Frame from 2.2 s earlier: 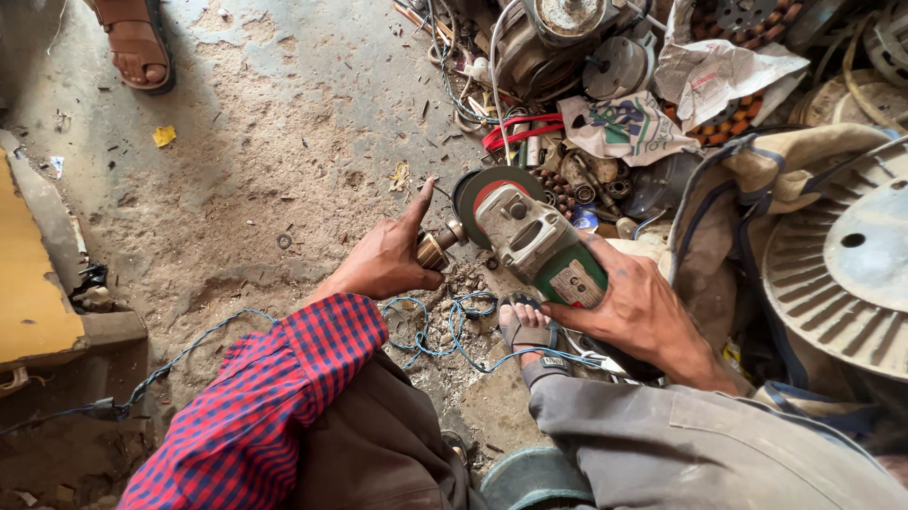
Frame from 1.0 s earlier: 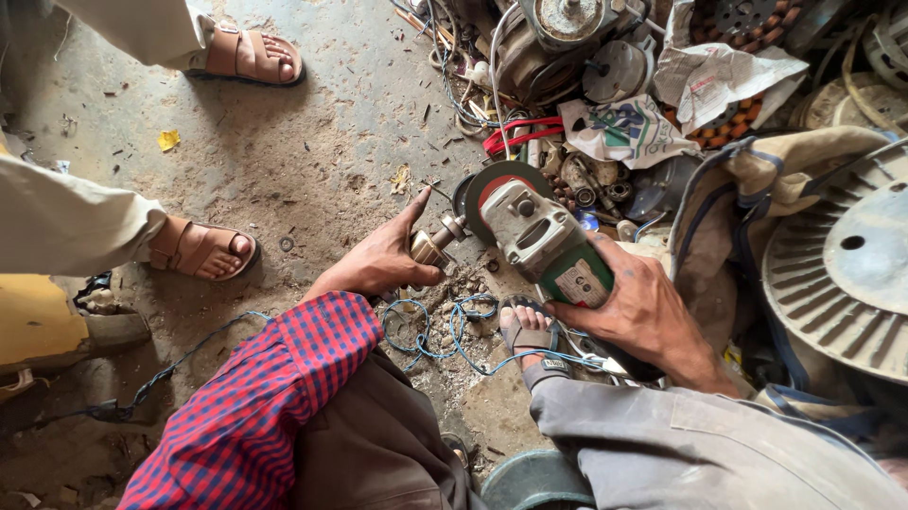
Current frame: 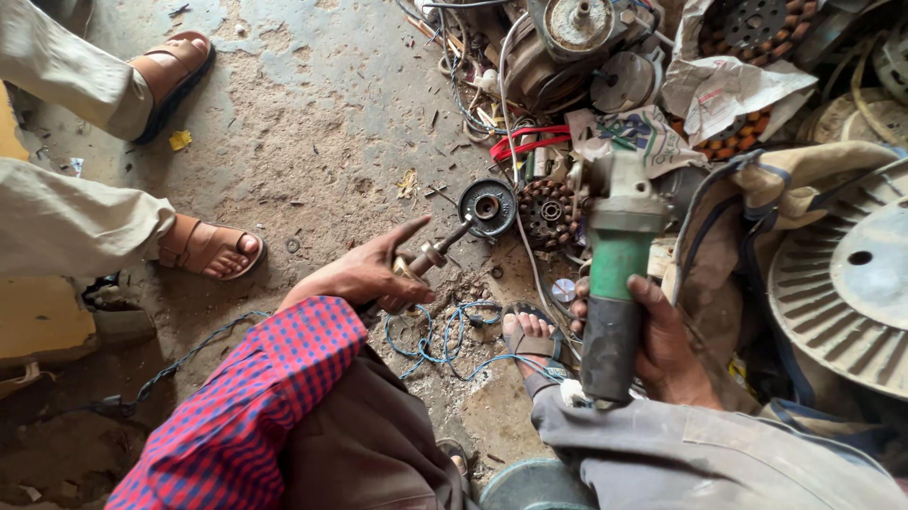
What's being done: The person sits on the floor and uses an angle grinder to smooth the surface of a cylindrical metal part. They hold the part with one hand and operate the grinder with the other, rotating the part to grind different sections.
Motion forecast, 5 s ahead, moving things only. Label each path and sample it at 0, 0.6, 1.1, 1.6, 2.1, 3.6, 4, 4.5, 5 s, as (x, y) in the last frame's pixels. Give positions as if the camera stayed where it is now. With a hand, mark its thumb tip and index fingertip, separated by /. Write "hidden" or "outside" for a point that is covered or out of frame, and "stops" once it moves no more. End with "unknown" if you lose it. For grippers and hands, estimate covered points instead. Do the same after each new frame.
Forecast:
green and silver angle grinder: (620, 262) (580, 265) (529, 260) (521, 266) stops
cylindrical metal rotor with shaft: (409, 272) (388, 264) (401, 271) (405, 274) (404, 278) (402, 278) (402, 279) (403, 277) (409, 261)
left hand: (429, 299)/(428, 218) (413, 291)/(407, 221) (416, 287)/(413, 213) (422, 288)/(421, 214) (427, 289)/(424, 212) (421, 285)/(428, 225) (420, 282)/(427, 226) (422, 283)/(426, 227) (423, 278)/(408, 201)
right hand: (636, 280)/(590, 272) (577, 313)/(573, 279) (532, 326)/(546, 267) (525, 326)/(536, 256) stops

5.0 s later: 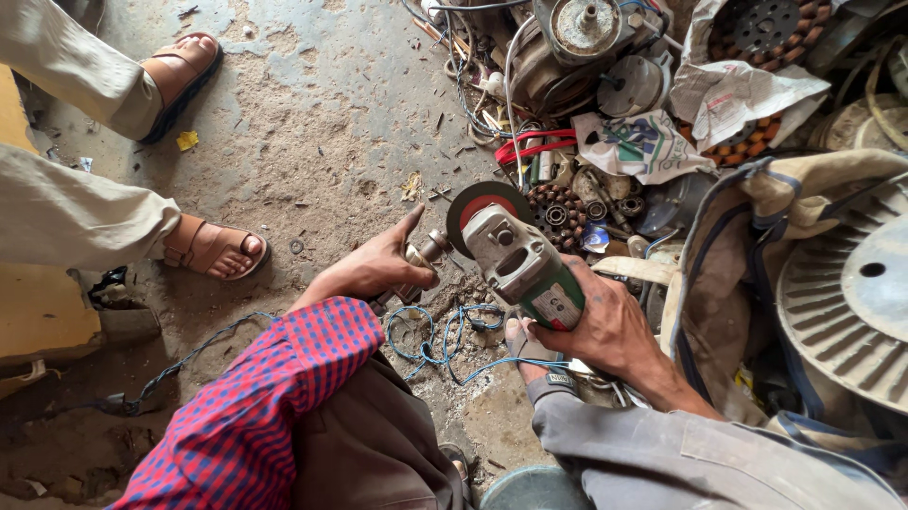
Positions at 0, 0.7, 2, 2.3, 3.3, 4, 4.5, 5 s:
green and silver angle grinder: (524, 268) (527, 248) (522, 244) stops
cylindrical metal rotor with shaft: (414, 264) (423, 238) (424, 234) stops
left hand: (428, 281)/(414, 203) (435, 262)/(407, 166) (436, 259)/(408, 155) (435, 260)/(407, 152) stops
right hand: (530, 330)/(547, 262) (533, 313)/(551, 244) stops

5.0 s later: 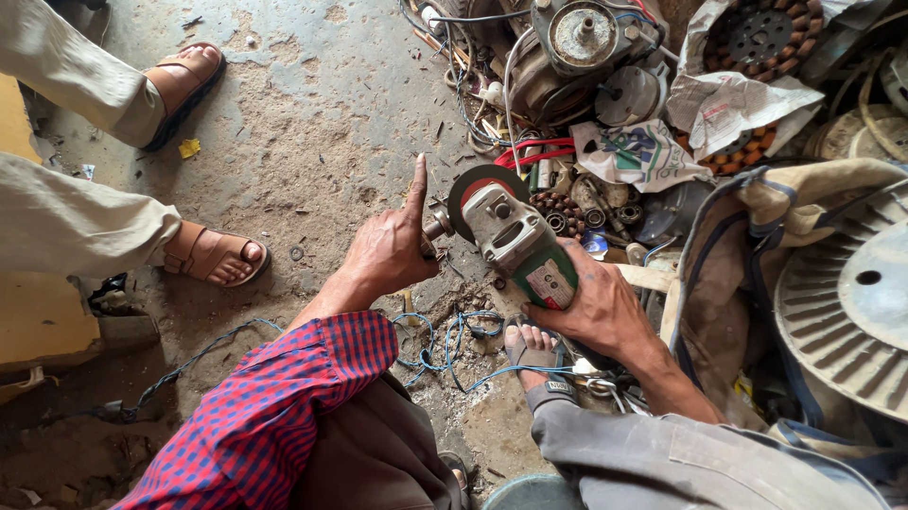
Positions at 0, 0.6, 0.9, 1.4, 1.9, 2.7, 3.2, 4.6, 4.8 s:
cylindrical metal rotor with shaft: (427, 238) (422, 244) (421, 250) (418, 256) stops
left hand: (428, 263)/(410, 156) (434, 263)/(406, 171) (441, 267)/(419, 171) (430, 273)/(416, 192) (433, 273)/(425, 196) (428, 276)/(426, 205) (428, 273)/(431, 207) (427, 272)/(432, 212) (433, 273)/(433, 203)

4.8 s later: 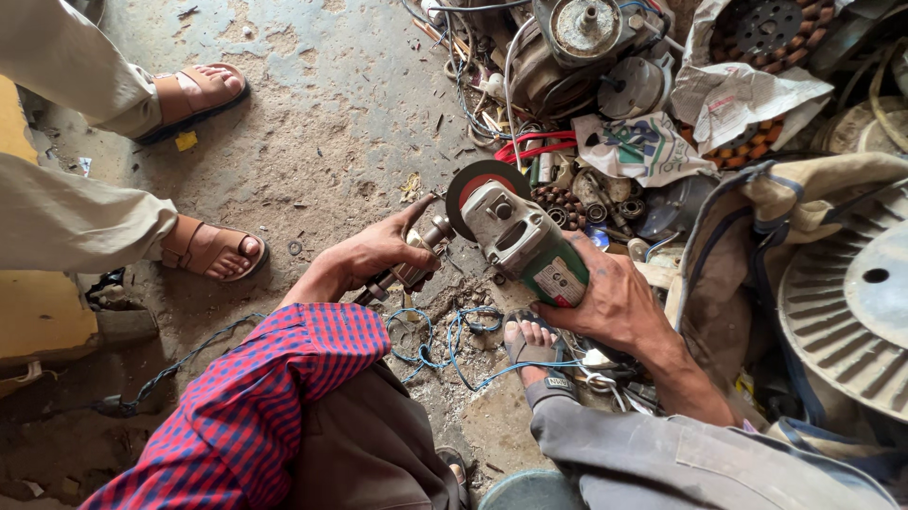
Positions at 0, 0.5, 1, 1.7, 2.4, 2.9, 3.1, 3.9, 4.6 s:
cylindrical metal rotor with shaft: (416, 255) (419, 250) (420, 249) (421, 246) (421, 248) (427, 244) (431, 242) (436, 226) (436, 219)
left hand: (433, 266)/(433, 195) (435, 265)/(426, 189) (436, 264)/(426, 186) (435, 264)/(419, 180) (434, 262)/(424, 185) (433, 267)/(419, 178) (439, 265)/(420, 169) (427, 244)/(440, 142) (425, 236)/(436, 135)

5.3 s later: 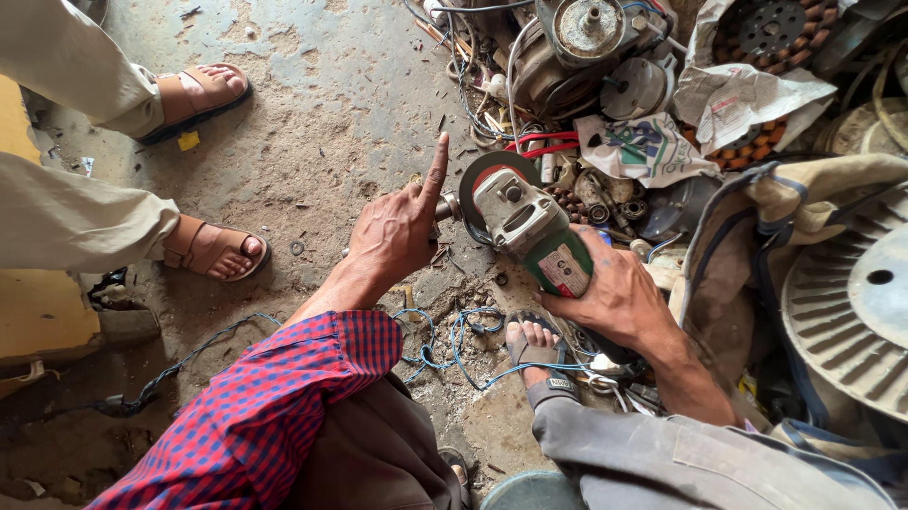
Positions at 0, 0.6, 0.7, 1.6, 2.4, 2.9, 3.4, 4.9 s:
cylindrical metal rotor with shaft: (436, 218) (436, 218) (436, 219) (438, 219) (436, 220) (436, 222) (435, 224) (430, 240)
left hand: (424, 237)/(438, 137) (425, 239)/(440, 138) (425, 239)/(441, 137) (429, 239)/(442, 135) (431, 240)/(425, 133) (441, 248)/(419, 136) (440, 247)/(421, 135) (445, 260)/(425, 168)

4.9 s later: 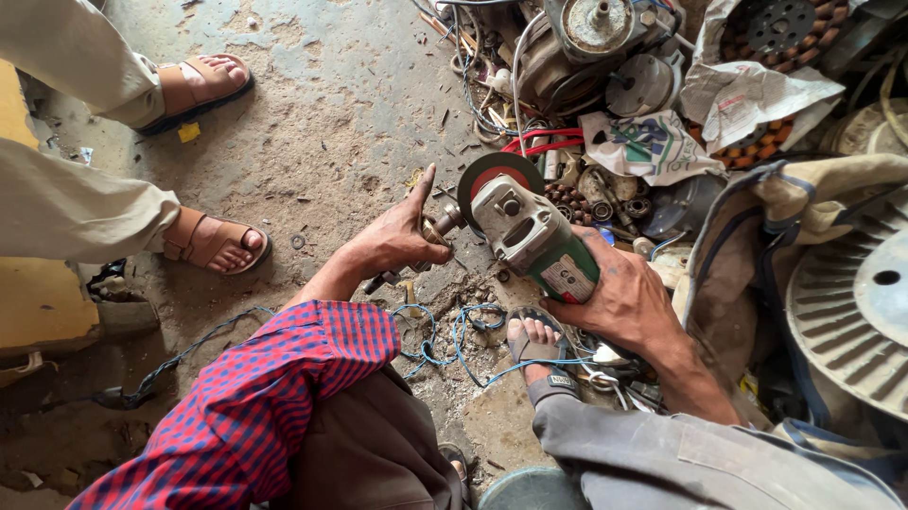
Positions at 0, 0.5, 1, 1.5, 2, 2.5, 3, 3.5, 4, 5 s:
cylindrical metal rotor with shaft: (430, 235) (431, 238) (434, 238) (435, 238) (424, 249) (419, 255) (417, 255) (417, 253) (415, 253) (428, 246)
left hand: (445, 256)/(426, 162) (443, 258)/(426, 165) (446, 259)/(425, 163) (444, 258)/(424, 159) (440, 261)/(429, 184) (440, 256)/(453, 198) (437, 256)/(472, 218) (436, 251)/(466, 223) (433, 248)/(461, 231) (438, 262)/(427, 183)

